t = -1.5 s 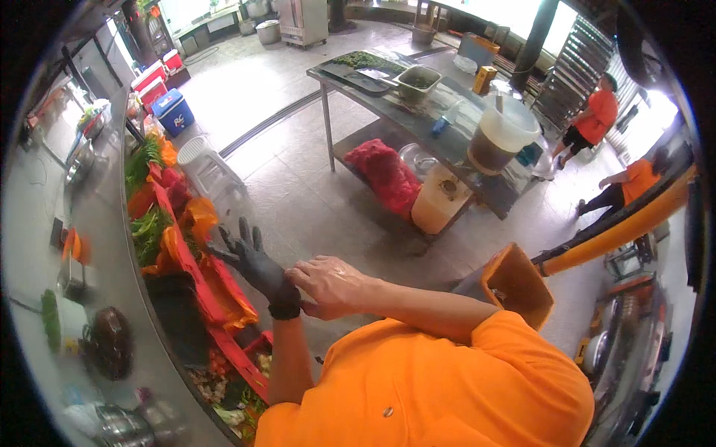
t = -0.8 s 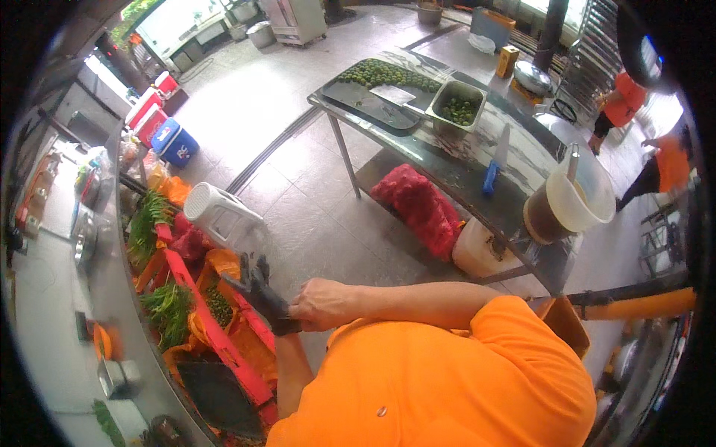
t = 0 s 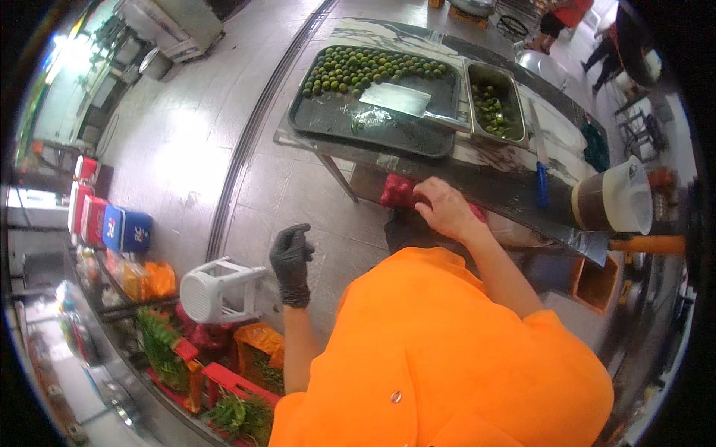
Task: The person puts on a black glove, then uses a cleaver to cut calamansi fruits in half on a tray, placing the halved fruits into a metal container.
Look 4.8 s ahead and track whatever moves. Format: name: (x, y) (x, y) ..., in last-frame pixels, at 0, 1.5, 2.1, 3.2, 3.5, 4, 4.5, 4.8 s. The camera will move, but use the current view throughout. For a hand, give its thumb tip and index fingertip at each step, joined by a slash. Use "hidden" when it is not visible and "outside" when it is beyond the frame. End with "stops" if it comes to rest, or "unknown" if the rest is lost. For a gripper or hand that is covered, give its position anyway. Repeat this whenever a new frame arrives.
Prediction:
steel cleaver: (407, 104) (437, 117) (426, 118) (433, 113) stops
left hand: (300, 238)/(304, 226) (398, 108)/(403, 101) (404, 114)/(405, 110) (387, 86)/(399, 73) (382, 92)/(391, 55) (376, 128)/(405, 85) (427, 178)/(453, 121) (424, 235)/(457, 171)
right hand: (420, 208)/(419, 192) (436, 143)/(445, 145) (426, 141)/(432, 141) (396, 62)/(392, 67) (382, 68)/(384, 71) (395, 88)/(395, 93) (424, 150)/(428, 156) (446, 181)/(444, 178)

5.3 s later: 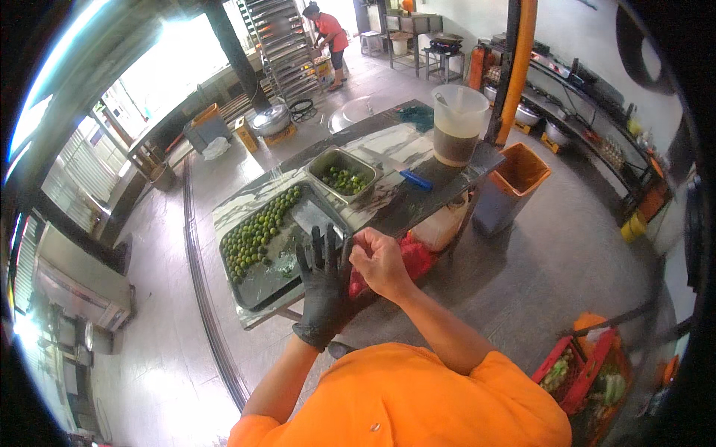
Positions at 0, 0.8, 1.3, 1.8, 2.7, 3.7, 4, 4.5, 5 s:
left hand: (377, 288)/(344, 234) (359, 275)/(343, 232) (365, 297)/(350, 263) (345, 302)/(330, 279) (284, 295)/(285, 279) (271, 251)/(271, 247) (260, 259)/(257, 252) (246, 257)/(238, 244) (242, 251)/(230, 239)
right hand: (351, 249)/(353, 249) (343, 274)/(349, 273) (348, 284)/(350, 278) (319, 302)/(318, 299) (259, 300)/(271, 294) (251, 271)/(250, 266) (239, 268)/(241, 268) (228, 278)/(218, 271) (209, 291)/(207, 291)

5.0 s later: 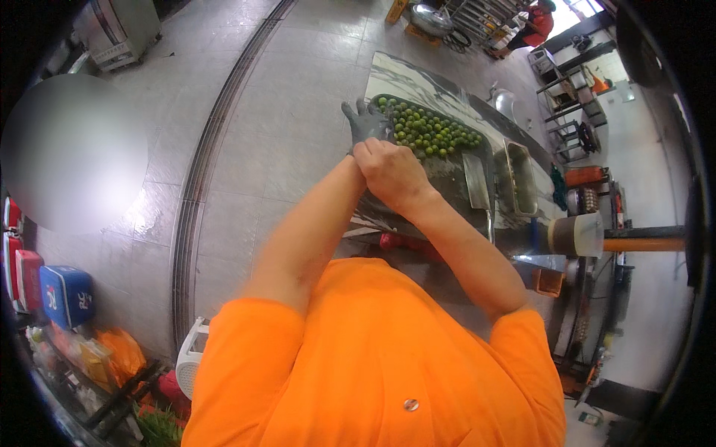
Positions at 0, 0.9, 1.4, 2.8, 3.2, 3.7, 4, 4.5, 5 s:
steel cleaver: (478, 189) (478, 189) (466, 186) (470, 194) (461, 189) (463, 201) (470, 192) (468, 188) (466, 199)
left hand: (391, 129)/(387, 103) (376, 95)/(385, 98) (431, 154)/(426, 145) (436, 188)/(428, 184) (424, 185)/(419, 181) (433, 194)/(428, 187) (426, 194)/(420, 186) (428, 189)/(424, 184) (431, 186)/(429, 181)
right hand: (367, 159)/(364, 155) (362, 189)/(369, 188) (469, 221)/(480, 206) (475, 222)/(473, 217) (469, 222)/(467, 217) (466, 233)/(464, 228) (477, 224)/(476, 216) (478, 219)/(475, 210) (473, 232)/(472, 223)

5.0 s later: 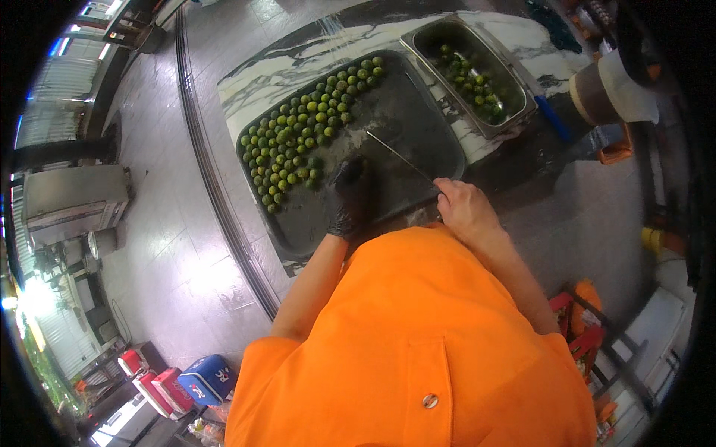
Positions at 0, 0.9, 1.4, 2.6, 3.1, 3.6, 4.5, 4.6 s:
steel cleaver: (407, 163) (404, 157) (392, 170) (384, 171) (380, 169) (367, 166) stops
left hand: (366, 169)/(363, 161) (366, 162)/(361, 156) (363, 165)/(357, 158) (368, 181)/(363, 172) stops
right hand: (443, 197)/(440, 181) (443, 189)/(437, 173) (430, 197)/(424, 178) (434, 195)/(425, 178) (430, 193)/(420, 175) (419, 190)/(409, 172) stops

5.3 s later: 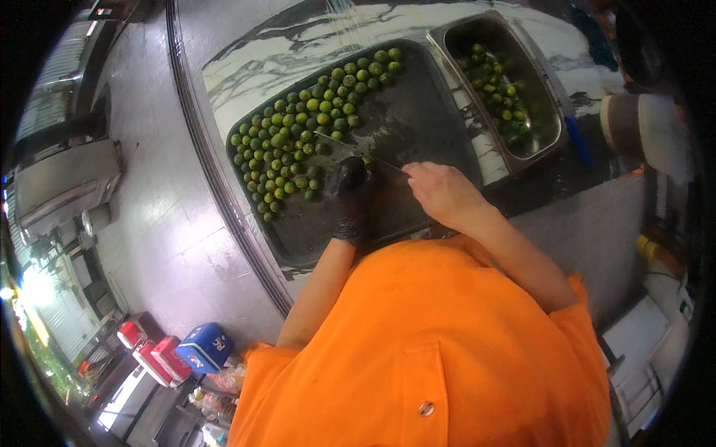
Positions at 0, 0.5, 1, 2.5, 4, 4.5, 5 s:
steel cleaver: (367, 155) (545, 197) (435, 160) (414, 175) (384, 180) (372, 167) (547, 122)
green calamansi fruit: hidden hidden hidden (368, 163) (367, 165) (368, 161) (415, 131)
left hand: (371, 169)/(366, 163) (442, 143)/(443, 115) (351, 127)/(345, 119) (370, 172)/(364, 166) (377, 185)/(376, 177) (373, 175)/(370, 169) (407, 144)/(394, 125)
right hand: (415, 184)/(414, 175) (523, 247)/(514, 255) (477, 205)/(473, 188) (454, 206)/(448, 188) (435, 206)/(427, 192) (422, 190)/(420, 181) (556, 180)/(550, 181)

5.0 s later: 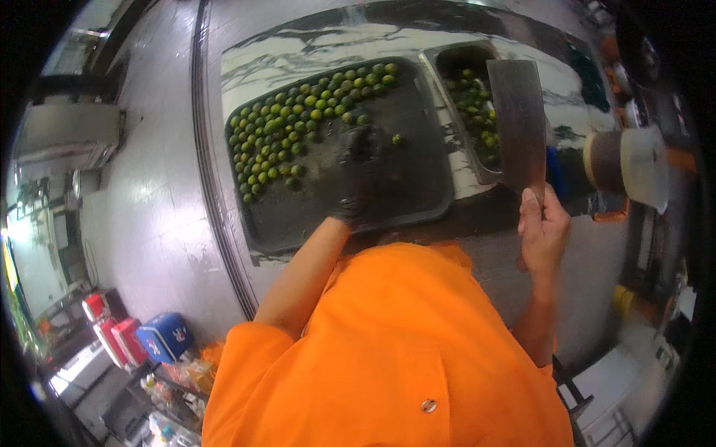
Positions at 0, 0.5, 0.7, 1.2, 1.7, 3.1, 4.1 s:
steel cleaver: (520, 136) (546, 145) (563, 145) (461, 159) (429, 165) (367, 182) (325, 166)
green calamansi fruit: (398, 140) (466, 123) (496, 117) hidden hidden hidden hidden
green calamansi fruit: hidden hidden hidden hidden (295, 117) (346, 165) (344, 170)
left hand: (389, 151)/(380, 132) (427, 115)/(427, 105) (481, 129)/(478, 101) (314, 143)/(302, 134) (310, 128)/(302, 126) (347, 180)/(345, 171) (350, 189)/(348, 183)
right hand: (525, 190)/(520, 194) (545, 205)/(537, 203) (555, 198)/(545, 207) (487, 204)/(481, 192) (463, 207)/(458, 194) (411, 215)/(404, 195) (378, 193)/(370, 181)

